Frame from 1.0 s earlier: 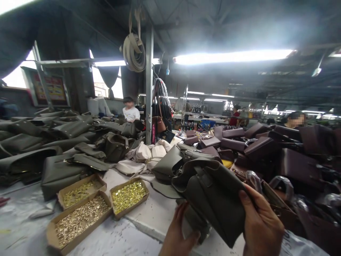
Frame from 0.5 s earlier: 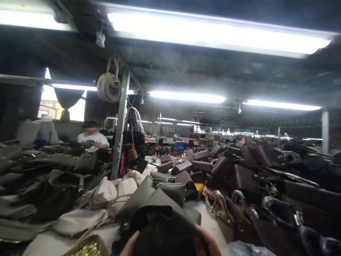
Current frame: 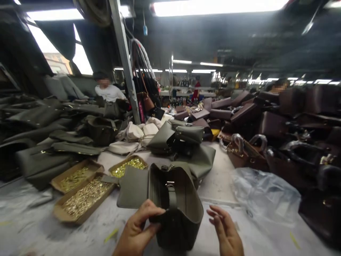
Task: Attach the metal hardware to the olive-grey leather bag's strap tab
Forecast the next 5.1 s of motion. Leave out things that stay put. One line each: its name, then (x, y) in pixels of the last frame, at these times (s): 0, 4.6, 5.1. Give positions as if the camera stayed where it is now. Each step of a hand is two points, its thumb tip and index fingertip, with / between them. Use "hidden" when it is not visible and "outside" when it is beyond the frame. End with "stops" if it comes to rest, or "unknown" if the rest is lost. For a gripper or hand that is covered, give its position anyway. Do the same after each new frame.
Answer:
olive-grey leather bag: (175, 212) (156, 240) (159, 248)
right hand: (217, 215)/(211, 210) (162, 222)/(152, 208) (159, 243)/(148, 247)

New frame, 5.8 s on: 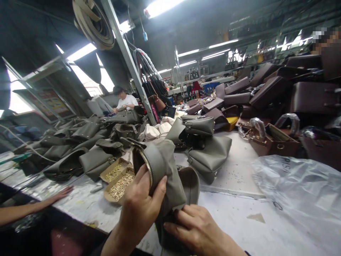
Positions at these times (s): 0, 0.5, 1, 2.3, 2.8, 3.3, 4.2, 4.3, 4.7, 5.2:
olive-grey leather bag: (180, 217) (180, 217) (177, 220) (179, 211) (178, 217) (176, 216) (173, 216) (175, 215) (180, 214) (185, 212)
olive-grey zippered inner pouch: (160, 179) (171, 179) (173, 179) (165, 182) (169, 186) (174, 189) (173, 189) (175, 190) (181, 192) (187, 194)
left hand: (161, 177)/(158, 169) (170, 196)/(172, 175) (170, 188)/(171, 169) (164, 205)/(171, 179) (167, 204)/(170, 192) (172, 174)/(174, 171) (172, 179)/(176, 168) (172, 180)/(176, 169) (180, 182)/(187, 176) (192, 177)/(197, 171)
right hand: (173, 234)/(166, 228) (172, 226)/(168, 224) (174, 223)/(167, 219) (184, 168)/(176, 163) (184, 166)/(174, 162) unknown

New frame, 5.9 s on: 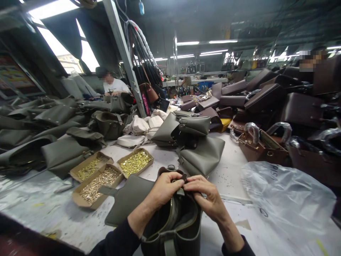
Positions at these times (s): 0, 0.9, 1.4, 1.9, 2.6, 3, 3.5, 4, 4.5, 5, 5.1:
olive-grey leather bag: (172, 228) (172, 210) (161, 203) (165, 200) (158, 201) (164, 225) (170, 225) (175, 218) stops
olive-grey zippered inner pouch: (170, 212) (174, 202) hidden hidden hidden (168, 215) (173, 217) (177, 213) stops
small gold metal stud: hidden hidden hidden hidden hidden (149, 146) (180, 182) (183, 183) hidden hidden hidden
left hand: (187, 182)/(187, 183) (171, 188)/(173, 189) (180, 193)/(189, 185) (184, 196)/(192, 190) (179, 200)/(187, 194) (171, 191)/(178, 190) (178, 185)/(182, 187) (182, 186)/(184, 183) stops
right hand: (194, 192)/(184, 191) (166, 161)/(161, 161) (139, 168)/(140, 165) (139, 168)/(141, 167) (138, 164)/(138, 163) (146, 153)/(152, 151) (181, 185)/(182, 187) (186, 183)/(185, 185) stops

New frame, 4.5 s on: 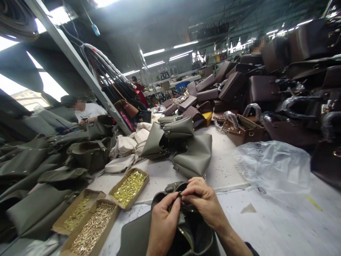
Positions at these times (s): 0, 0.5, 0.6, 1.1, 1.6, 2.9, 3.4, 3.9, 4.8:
olive-grey leather bag: (182, 238) (183, 238) (183, 238) (179, 243) (177, 249) (173, 247) (178, 245) (177, 253) outside
olive-grey zippered inner pouch: (184, 231) (184, 231) (184, 231) (184, 237) (182, 237) (170, 233) (173, 230) (171, 238) (170, 245)
left hand: (181, 198)/(183, 192) (179, 199)/(183, 191) (180, 199)/(184, 192) (180, 203)/(183, 193) (178, 204)/(181, 197) (163, 207)/(170, 191) (170, 196)/(177, 185) (171, 195)/(174, 185) (172, 194)/(175, 189)
right hand: (182, 195)/(183, 197) (183, 195)/(183, 196) (183, 195)/(184, 196) (186, 193)/(182, 196) (184, 194)/(182, 194) (184, 197)/(181, 201) (185, 196)/(182, 199) (184, 197)/(181, 198) (179, 203)/(173, 204)

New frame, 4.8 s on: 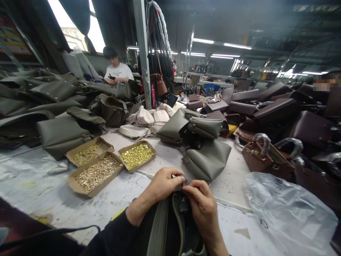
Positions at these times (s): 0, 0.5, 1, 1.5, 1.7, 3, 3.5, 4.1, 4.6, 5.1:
olive-grey leather bag: (168, 233) (165, 230) (165, 227) (167, 225) (167, 224) (175, 228) (178, 229) (182, 233) (185, 231) (189, 230)
olive-grey zippered inner pouch: (169, 220) (167, 220) (168, 217) (169, 215) (169, 215) (175, 216) (175, 217) (175, 216) (172, 214) (175, 212)
left hand: (184, 179)/(185, 177) (182, 179)/(183, 178) (182, 180)/(184, 179) (183, 181)/(185, 179) (184, 181)/(186, 178) (188, 181)/(188, 179) (187, 180)/(189, 179) (181, 187)/(186, 176) (184, 184)/(185, 178) (186, 182)/(184, 177)
right hand: (188, 190)/(183, 189) (189, 194)/(181, 189) (189, 192)/(181, 189) (189, 192)/(183, 188) (190, 191)/(183, 189) (193, 187)/(187, 186) (191, 186)/(191, 182) (189, 183)/(189, 179) (184, 183)/(186, 181) (185, 181)/(185, 180)

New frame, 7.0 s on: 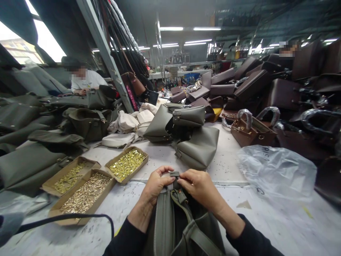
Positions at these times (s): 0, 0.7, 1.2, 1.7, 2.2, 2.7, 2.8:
olive-grey leather bag: (185, 228) (188, 231) (186, 232) (192, 229) (190, 229) (192, 230) (192, 231)
left hand: (177, 179)/(172, 171) (180, 182)/(177, 172) (184, 182)/(180, 174) (183, 178)/(181, 173) (181, 180)/(182, 172) stops
right hand: (180, 180)/(180, 182) (182, 183)/(183, 187) (185, 180)/(184, 186) (186, 180)/(187, 183) (183, 181)/(178, 174) stops

